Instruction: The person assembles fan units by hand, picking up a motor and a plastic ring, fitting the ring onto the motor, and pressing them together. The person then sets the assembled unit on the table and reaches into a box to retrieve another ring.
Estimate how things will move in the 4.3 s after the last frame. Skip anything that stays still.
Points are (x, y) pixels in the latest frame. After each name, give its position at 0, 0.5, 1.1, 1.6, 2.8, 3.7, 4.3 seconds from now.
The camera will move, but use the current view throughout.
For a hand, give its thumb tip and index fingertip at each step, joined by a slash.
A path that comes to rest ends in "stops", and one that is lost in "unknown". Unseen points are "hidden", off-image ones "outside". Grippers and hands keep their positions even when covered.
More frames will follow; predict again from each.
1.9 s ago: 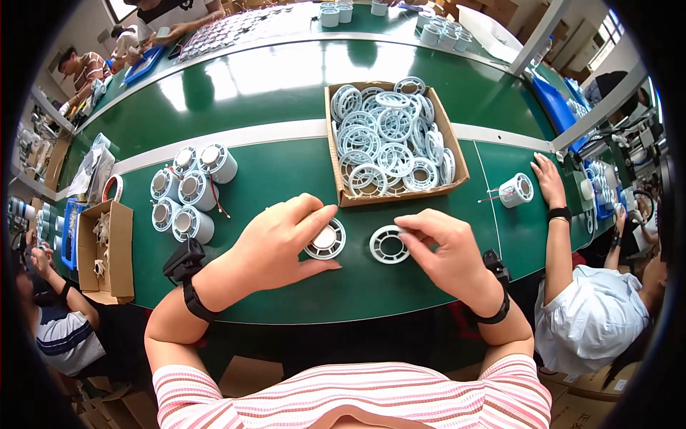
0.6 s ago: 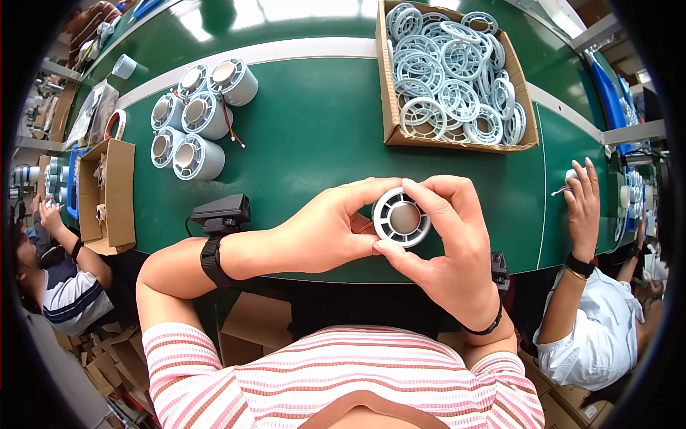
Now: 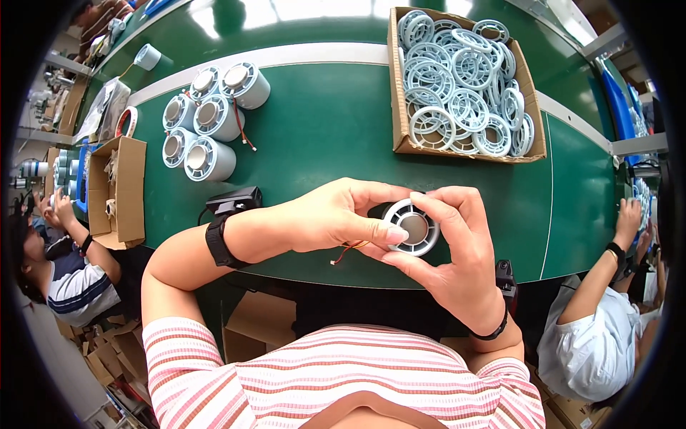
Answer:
light blue fan motor: (409, 227) (519, 202) (537, 200) (551, 198) (551, 198) hidden hidden
light blue fan motor: (209, 160) (218, 157) (382, 204) (400, 206) (416, 226) (436, 237) (579, 189)
light blue fan motor: (179, 148) (179, 148) (179, 148) (179, 148) (179, 148) (179, 148) (282, 193)
spoked plastic ring: (412, 227) (530, 201) (546, 199) (559, 198) hidden hidden hidden
spoked plastic ring: hidden hidden (495, 118) (457, 235) (417, 227) (443, 237) (586, 188)
left hand: (404, 233)/(420, 201) (221, 172)/(209, 133) (366, 228)/(391, 172) (400, 237)/(410, 172) (403, 252)/(429, 197) (387, 253)/(404, 204) (274, 200)/(294, 158)
right hand: (394, 254)/(410, 202) (509, 204)/(526, 174) (486, 109)/(486, 96) (459, 235)/(466, 207) (412, 257)/(430, 207) (442, 253)/(441, 210) (483, 122)/(482, 111)

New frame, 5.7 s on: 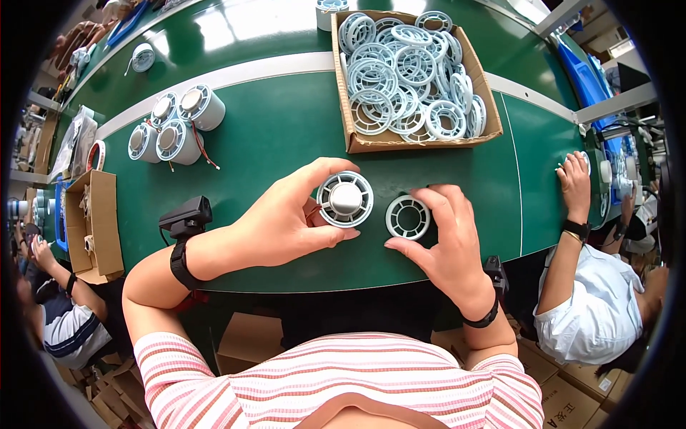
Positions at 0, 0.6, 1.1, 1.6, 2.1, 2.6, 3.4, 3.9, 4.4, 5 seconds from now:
light blue fan motor: (344, 199) (354, 203) (372, 222) (373, 225) (406, 218) (530, 145) (530, 145) hidden hidden hidden
light blue fan motor: (202, 107) (202, 107) (202, 107) (202, 107) (202, 107) (296, 151) (341, 205) (364, 224) (371, 240) (373, 243)
spoked plastic ring: (407, 217) (421, 216) (372, 222) (375, 226) (414, 218) (536, 145) hidden hidden hidden hidden
spoked plastic ring: hidden hidden hidden hidden hidden (413, 111) (418, 201) (399, 227) (372, 242) (375, 244)
left hand: (343, 236)/(355, 175) (350, 241)/(367, 182) (362, 246)/(379, 191) (371, 233)/(382, 200) (327, 186)/(323, 152) (304, 172)/(310, 122) (356, 237)/(357, 173) (362, 259)/(378, 196) (360, 270)/(391, 218) (367, 250)/(385, 218)
right hand: (397, 248)/(413, 188) (419, 244)/(423, 193) (373, 250)/(377, 182) (375, 253)/(380, 199) (408, 239)/(406, 192) (413, 101)/(416, 92) (443, 212)/(441, 183) (397, 251)/(419, 180) (383, 268)/(369, 201) (382, 269)/(364, 224)

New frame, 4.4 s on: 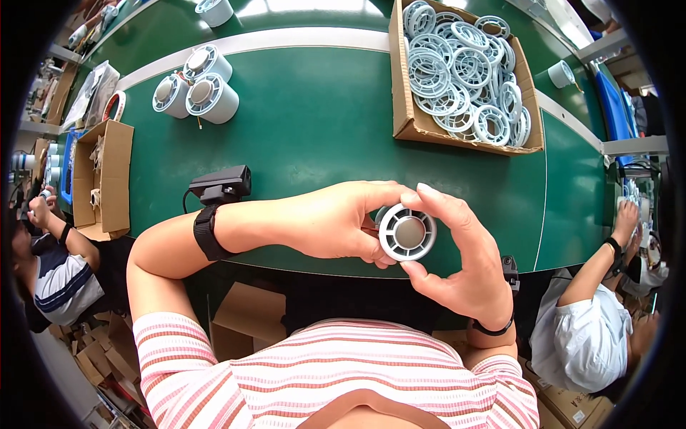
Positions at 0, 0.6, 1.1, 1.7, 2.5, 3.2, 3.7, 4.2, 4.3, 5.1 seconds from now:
light blue fan motor: (404, 230) (404, 233) (537, 182) (546, 182) (556, 182) stops
light blue fan motor: (212, 99) (212, 99) (217, 102) (328, 154) (386, 187) (397, 203) (399, 208) (408, 207) (413, 208) (416, 210)
spoked plastic ring: (407, 232) (406, 235) (546, 183) (556, 182) (567, 182) stops
spoked plastic ring: hidden hidden hidden (460, 98) (458, 214) (398, 201) (401, 205) (412, 207) (418, 209) (421, 212)
left hand: (386, 258)/(425, 211) (402, 239)/(418, 210) (219, 108)/(215, 73) (297, 167)/(338, 118) (375, 220)/(393, 162) (383, 231)/(412, 179) (387, 226)/(405, 193) (375, 184)/(382, 155) (340, 175)/(356, 144) (332, 185)/(327, 171)
right hand: (410, 260)/(417, 190) (408, 260)/(403, 212) (533, 179)/(547, 150) (461, 105)/(458, 95) (441, 238)/(469, 184) (397, 234)/(415, 158) (398, 241)/(411, 176) (409, 226)/(403, 173) (408, 227)/(405, 176) (413, 228)/(412, 181)

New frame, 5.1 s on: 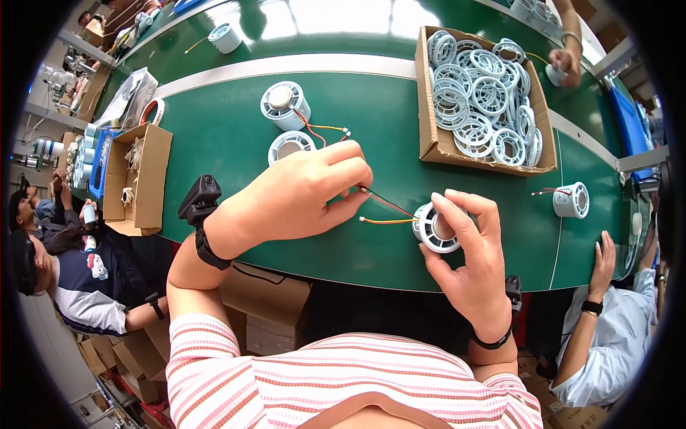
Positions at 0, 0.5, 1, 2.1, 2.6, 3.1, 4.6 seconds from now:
light blue fan motor: (437, 225) (435, 226) (464, 210) (584, 199) (584, 199) (584, 199) hidden
light blue fan motor: (292, 149) (292, 149) (292, 149) (360, 188) (404, 217) (421, 223) (439, 239)
spoked plastic ring: (442, 226) (439, 227) (472, 210) (591, 199) (591, 199) (591, 199) hidden
spoked plastic ring: hidden hidden hidden (525, 122) (467, 224) (467, 226) (442, 238)
left hand: (362, 201)/(358, 188) (363, 214)/(353, 201) (359, 213)/(367, 200) (368, 208)/(385, 180) (391, 245)/(419, 191) (403, 250)/(436, 205) (423, 263)/(451, 215)
right hand: (435, 245)/(434, 199) (434, 244)/(435, 200) (465, 224)/(474, 181) (527, 123)/(535, 117) (480, 219)/(476, 209) (459, 255)/(474, 204) (438, 266)/(441, 208)

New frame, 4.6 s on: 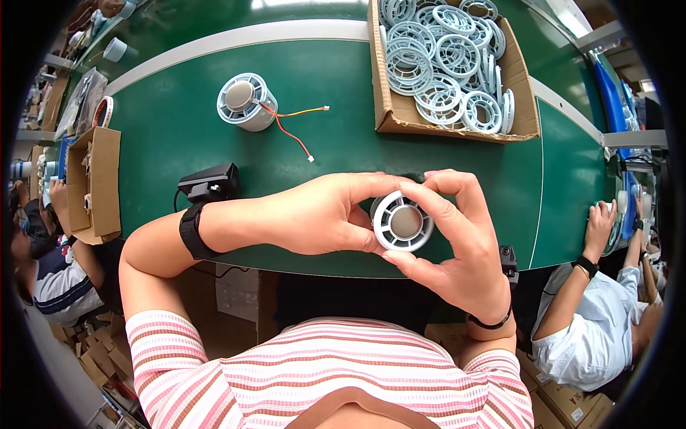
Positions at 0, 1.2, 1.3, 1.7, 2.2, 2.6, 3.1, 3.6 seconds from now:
light blue fan motor: (401, 220) (402, 221) (403, 222) (401, 222) (400, 221) (479, 191) (583, 172) (583, 172)
light blue fan motor: (247, 102) (247, 102) (247, 102) (247, 102) (247, 102) (296, 125) (362, 160) (353, 153)
spoked plastic ring: (403, 221) (404, 222) (404, 223) (404, 223) (404, 223) (490, 191) (586, 172) (586, 172)
spoked plastic ring: hidden hidden hidden hidden hidden hidden (459, 99) (470, 109)
left hand: (385, 248)/(416, 191) (382, 247)/(420, 194) (382, 246)/(419, 194) (377, 251)/(412, 200) (395, 238)/(417, 200) (328, 115)/(298, 97) (360, 189)/(377, 130) (365, 187)/(374, 122)
right hand: (402, 250)/(401, 187) (395, 257)/(407, 187) (394, 257)/(400, 186) (395, 259)/(401, 191) (399, 252)/(401, 188) (474, 213)/(492, 167) (454, 100)/(451, 89) (458, 104)/(457, 96)

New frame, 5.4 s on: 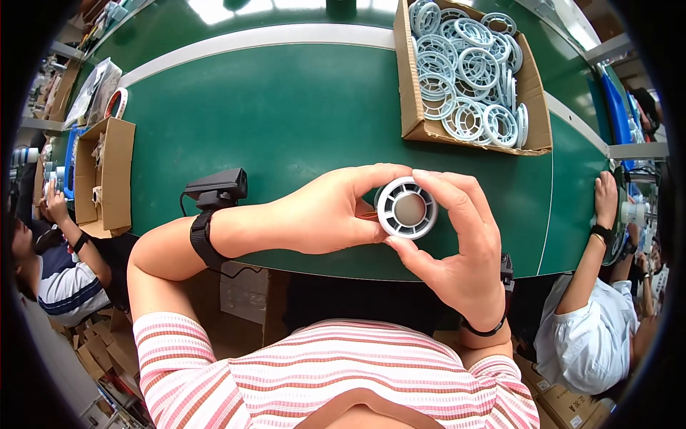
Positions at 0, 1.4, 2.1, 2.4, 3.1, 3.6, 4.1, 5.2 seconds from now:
light blue fan motor: (405, 207) (398, 224) (526, 199) (599, 183) hidden hidden hidden hidden
spoked plastic ring: (407, 208) (401, 225) (533, 198) (602, 184) hidden hidden hidden hidden
light blue fan motor: outside outside outside outside outside (544, 18) hidden outside
left hand: (395, 229)/(419, 177) (380, 252)/(404, 197) (362, 133)/(378, 119) (343, 42)/(348, 44) outside (409, 2)/(421, 23) outside/(354, 2) outside
right hand: (398, 236)/(420, 175) (389, 258)/(423, 197) (512, 210)/(537, 172) (567, 155)/(594, 137) (559, 105)/(526, 102) (518, 31)/(523, 19) outside (515, 1)/outside

